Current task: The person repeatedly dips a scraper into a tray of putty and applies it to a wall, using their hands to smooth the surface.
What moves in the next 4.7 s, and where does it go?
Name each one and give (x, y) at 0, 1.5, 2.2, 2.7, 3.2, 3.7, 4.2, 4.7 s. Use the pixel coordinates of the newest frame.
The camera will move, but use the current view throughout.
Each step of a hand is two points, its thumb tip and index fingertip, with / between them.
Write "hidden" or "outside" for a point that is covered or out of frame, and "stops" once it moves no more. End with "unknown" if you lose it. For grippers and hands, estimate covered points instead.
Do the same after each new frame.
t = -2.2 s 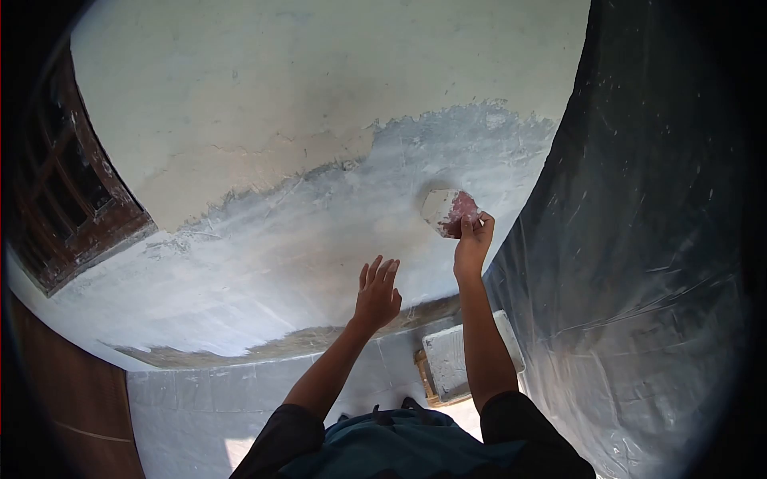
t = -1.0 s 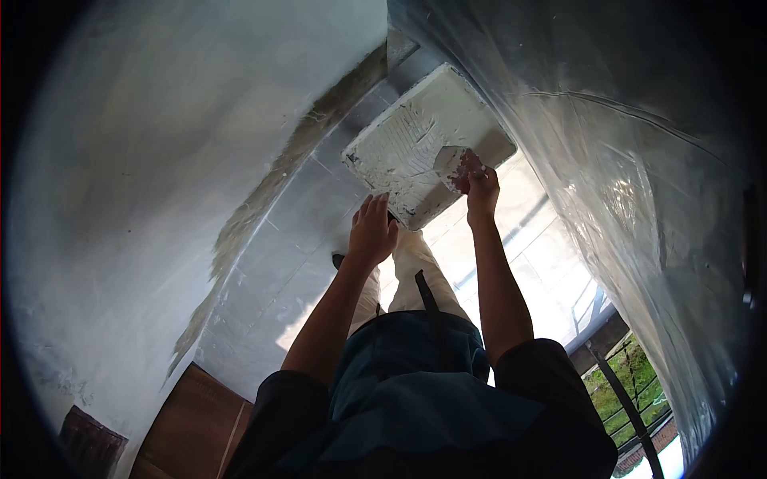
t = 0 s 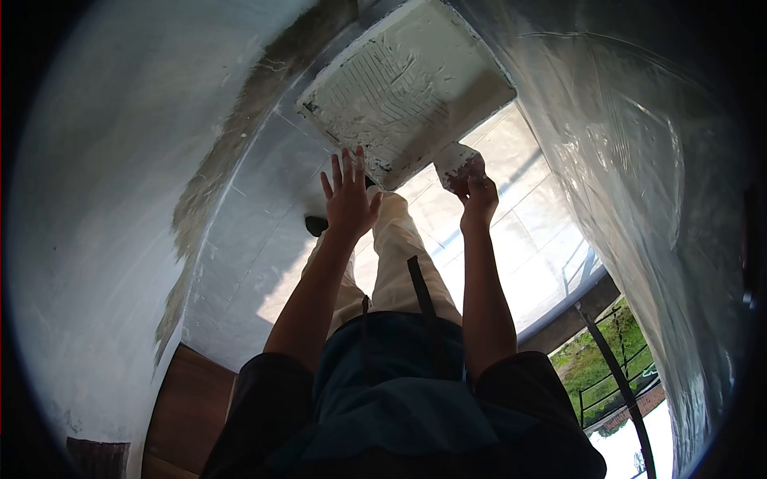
putty-covered red scraper: (459, 166) (441, 164) (461, 187) (439, 155) (466, 195) (445, 79) (439, 75) (400, 118)
left hand: (379, 193)/(358, 149) (383, 196)/(368, 151) (386, 195)/(368, 150) (385, 195)/(370, 150) (390, 191)/(368, 148) (386, 165)/(362, 127) (376, 170)/(351, 132) (344, 182)/(311, 146)
right hand: (470, 177)/(473, 173) (457, 172)/(454, 169) (473, 200)/(473, 193) (445, 182)/(429, 166) (470, 211)/(463, 196) (457, 75)/(458, 62) (447, 68)/(448, 56) (416, 105)/(413, 102)

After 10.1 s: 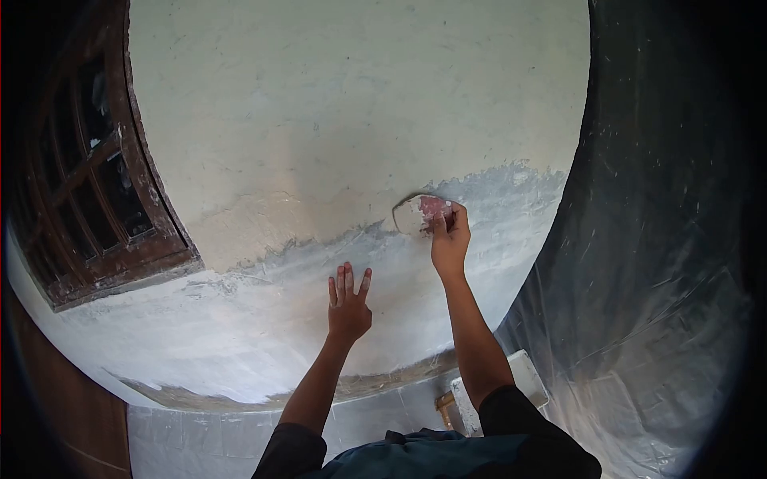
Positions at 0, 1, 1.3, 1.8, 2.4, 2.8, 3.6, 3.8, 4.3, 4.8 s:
putty-covered red scraper: (422, 214) (441, 203) (439, 208) (428, 218) (428, 225) (428, 227) (456, 209) (446, 204) (439, 203) (453, 215)
right hand: (440, 216)/(442, 205) (457, 203)/(462, 194) (458, 210)/(461, 205) (444, 219)/(446, 215) (444, 226)/(448, 219) (440, 228)/(443, 222) (469, 210)/(471, 205) (461, 204)/(464, 199) (458, 203)/(458, 196) (469, 216)/(472, 212)

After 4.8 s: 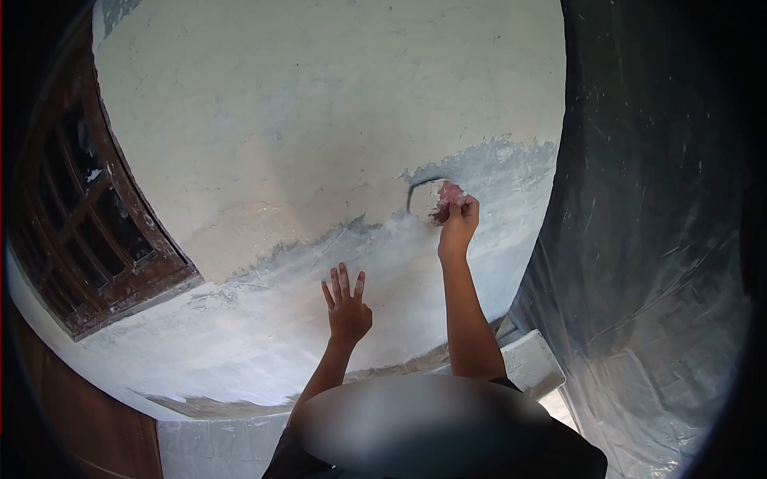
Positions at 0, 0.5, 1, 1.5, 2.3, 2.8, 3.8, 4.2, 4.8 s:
putty-covered red scraper: (436, 201) (433, 206) (462, 227) (519, 301) (537, 368) (534, 360) (532, 370) (532, 367) (527, 371)
left hand: (362, 304)/(360, 271) (376, 313)/(379, 282) (402, 321)/(414, 295) (469, 346)/(482, 326) (478, 395)/(487, 379) (481, 401)/(487, 386) (477, 404)/(482, 389) (470, 407)/(475, 392) unknown
right hand: (453, 199)/(456, 195) (442, 202)/(444, 197) (478, 227)/(480, 222) (530, 301)/(531, 299) (544, 368)/(546, 363) (539, 359)/(540, 354) (540, 366)/(541, 362) stops

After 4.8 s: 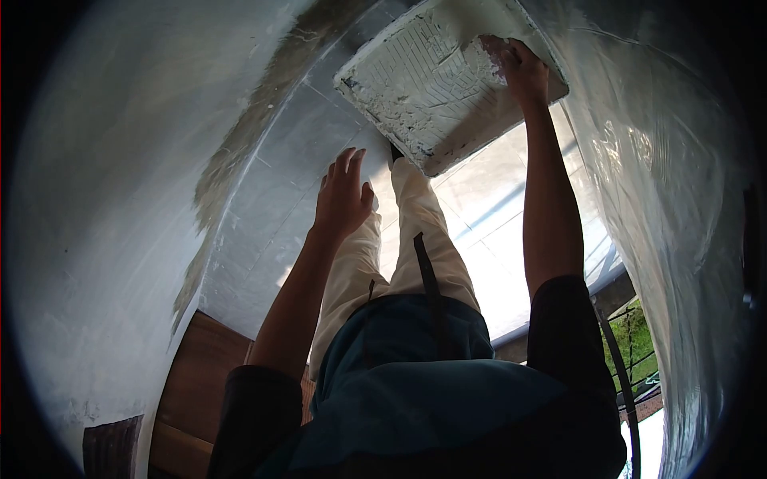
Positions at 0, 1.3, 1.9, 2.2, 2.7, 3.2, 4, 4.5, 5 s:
putty-covered red scraper: (485, 61) (380, 59) hidden hidden hidden hidden hidden hidden hidden
right hand: (505, 52)/(508, 40) (413, 46)/(403, 30) unknown

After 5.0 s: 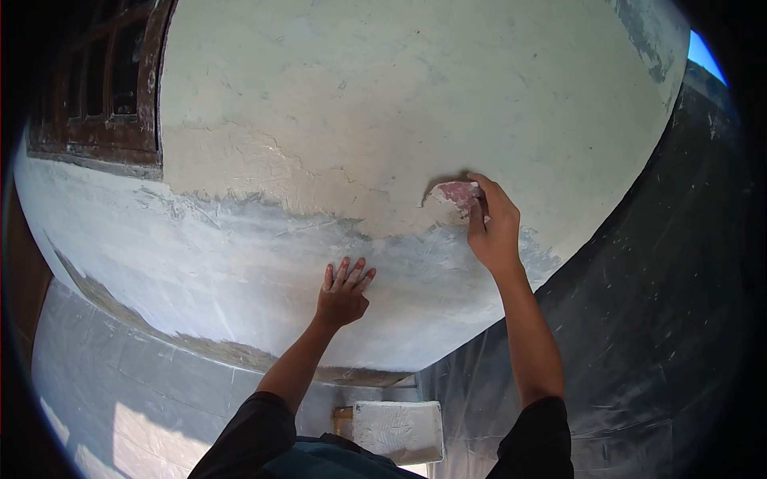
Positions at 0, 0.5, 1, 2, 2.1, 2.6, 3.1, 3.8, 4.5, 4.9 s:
putty-covered red scraper: (453, 201) (447, 209) (462, 198) (474, 216) (453, 216) (478, 237) (435, 231) (451, 230) (449, 229) (464, 245)
right hand: (477, 208)/(468, 180) (475, 212)/(469, 184) (489, 202)/(489, 177) (493, 221)/(504, 205) (477, 220)/(482, 204) (489, 242)/(499, 233) (453, 240)/(463, 227) (466, 236)/(479, 224) (465, 239)/(473, 229) (475, 252)/(484, 245)

